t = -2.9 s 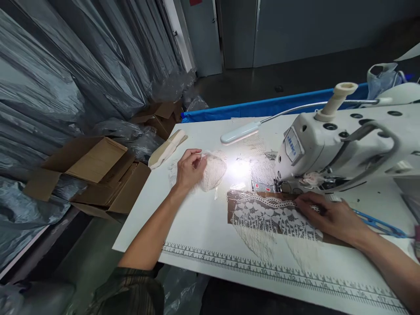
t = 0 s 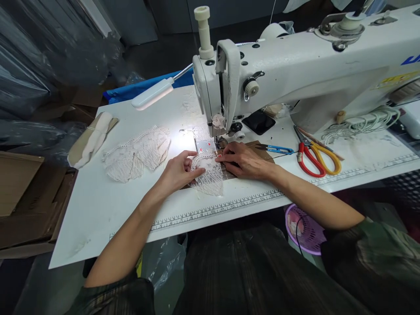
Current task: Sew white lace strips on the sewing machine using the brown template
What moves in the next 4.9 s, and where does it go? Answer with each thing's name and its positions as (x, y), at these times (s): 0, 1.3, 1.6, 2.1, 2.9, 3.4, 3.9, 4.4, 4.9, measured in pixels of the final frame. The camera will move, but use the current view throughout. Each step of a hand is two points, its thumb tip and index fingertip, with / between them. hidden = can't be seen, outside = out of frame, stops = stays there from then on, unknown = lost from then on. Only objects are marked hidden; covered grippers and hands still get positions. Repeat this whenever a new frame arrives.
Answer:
white lace piece: (209, 174) (207, 173) (211, 175) (213, 174) (213, 169) (215, 168) (217, 168) (218, 164) (215, 160)
left hand: (207, 170)/(200, 157) (202, 170)/(198, 157) (208, 168)/(210, 161) (213, 169)/(213, 158) (214, 162)/(216, 153) (216, 161)/(216, 151) (216, 166)/(218, 160) (217, 164)/(217, 154) (216, 156)/(216, 147)
right hand: (224, 165)/(215, 164) (227, 173)/(217, 173) (228, 172)/(216, 173) (226, 171)/(217, 170) (226, 165)/(217, 165) (227, 164)/(218, 164) (226, 164)/(218, 163) (227, 162)/(218, 160) (227, 159)/(217, 152)

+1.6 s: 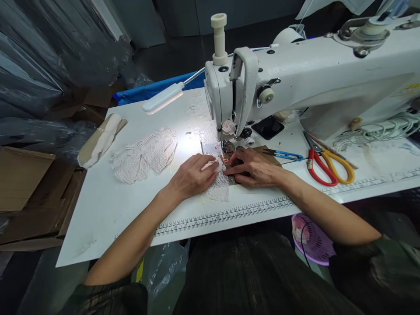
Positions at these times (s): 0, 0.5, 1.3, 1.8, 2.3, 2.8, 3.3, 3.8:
white lace piece: (217, 179) (219, 178) (219, 173) (221, 173) (223, 172) (224, 169) (222, 164) (219, 158)
left hand: (215, 172)/(217, 165) (219, 173)/(219, 162) (221, 166)/(223, 157) (222, 166)/(223, 155) (223, 171)/(224, 164) (223, 168)/(223, 158) (223, 160)/(223, 151) (220, 170)/(220, 167)
right hand: (235, 177)/(223, 178) (233, 175)/(223, 175) (233, 170)/(224, 169) (234, 169)/(224, 168) (233, 169)/(225, 167) (234, 167)/(224, 164) (234, 164)/(224, 156) (249, 160)/(238, 155)

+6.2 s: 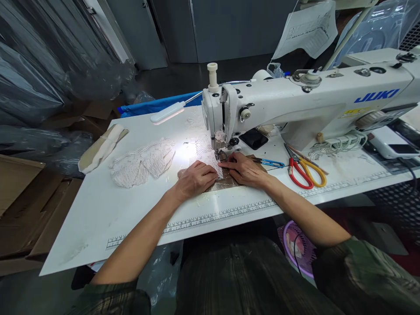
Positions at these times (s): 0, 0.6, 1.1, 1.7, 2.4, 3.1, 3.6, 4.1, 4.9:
white lace piece: (213, 164) (212, 161) (210, 157) (208, 153) (205, 148) (203, 145) (201, 140) (201, 142) hidden
white lace piece: hidden hidden hidden hidden hidden hidden hidden (155, 162) (200, 182)
left hand: (217, 178)/(218, 180) (216, 182)/(215, 184) (216, 181)/(218, 175) (217, 177)/(219, 168) (219, 173)/(217, 161) (218, 172)/(215, 156) (208, 154)/(211, 148) (203, 158)/(200, 146) (215, 187)/(218, 184)
right hand: (230, 170)/(218, 167) (228, 174)/(218, 171) (226, 170)/(217, 165) (226, 170)/(217, 164) (230, 156)/(228, 165) (237, 162)/(230, 157) (234, 165)/(227, 161) (233, 168)/(228, 163) (227, 176)/(224, 179)

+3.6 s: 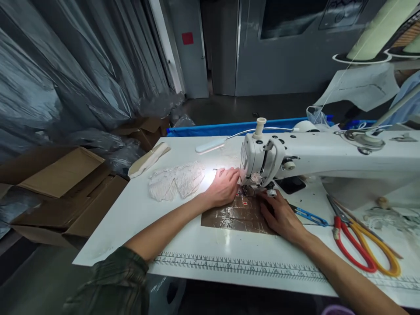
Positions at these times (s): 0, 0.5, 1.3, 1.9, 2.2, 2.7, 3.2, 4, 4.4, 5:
white lace piece: hidden (188, 183) (227, 216) (247, 215) (252, 218) (232, 214) (233, 217) stops
left hand: (237, 187)/(240, 180) (231, 189)/(231, 176) (242, 227)/(245, 224) (227, 210)/(223, 210) (234, 215)/(240, 209) (236, 217)/(227, 192) (232, 210)/(226, 192) stops
right hand: (263, 205)/(256, 199) (262, 209)/(256, 201) (255, 217)/(251, 218) (264, 210)/(274, 219) (267, 206)/(269, 207) (238, 206)/(234, 202) (251, 211)/(241, 204) (254, 214)/(244, 206) (262, 205)/(252, 200) (256, 223)/(243, 220)

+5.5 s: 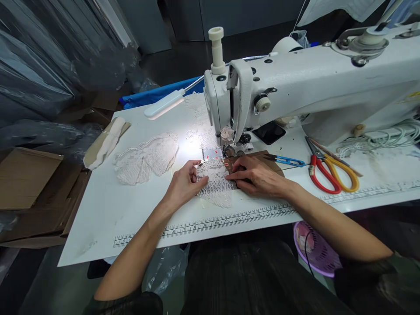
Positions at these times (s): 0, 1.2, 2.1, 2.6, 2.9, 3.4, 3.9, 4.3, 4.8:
left hand: (210, 178)/(203, 164) (210, 183)/(197, 154) (216, 200)/(216, 201) (211, 195)/(210, 198) (212, 198)/(215, 200) (215, 201)/(216, 202) (215, 205)/(221, 194) (219, 177)/(224, 168) (225, 175)/(225, 165)
right hand: (236, 182)/(224, 181) (233, 171)/(221, 161) (235, 172)/(221, 168) (238, 174)/(223, 171) (236, 176)/(223, 171) (237, 181)/(221, 180) (238, 182)/(223, 182) (237, 181)/(223, 182) (237, 177)/(224, 176)

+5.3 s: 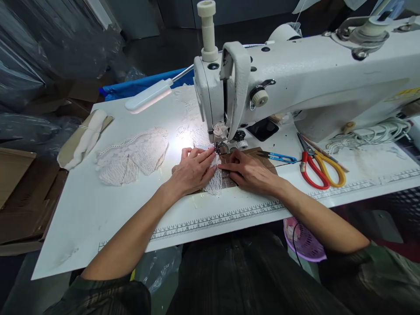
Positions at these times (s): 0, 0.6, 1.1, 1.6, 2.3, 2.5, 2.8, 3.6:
white lace piece: (213, 175) (214, 174) (214, 170) (214, 161) (210, 160) (211, 160) (210, 162) (211, 164)
left hand: (216, 168)/(218, 158) (217, 170)/(218, 167) (216, 169)/(217, 161) (215, 159)/(214, 152) (214, 178)/(213, 176) (215, 174)/(213, 175) (218, 176)/(216, 171) (209, 162)/(210, 160)
right hand: (230, 172)/(217, 170) (230, 171)/(218, 168) (229, 169)/(216, 163) (233, 167)/(219, 154) (250, 178)/(235, 170) (239, 178)/(226, 169) (221, 169)/(222, 171) (222, 168)/(217, 162)

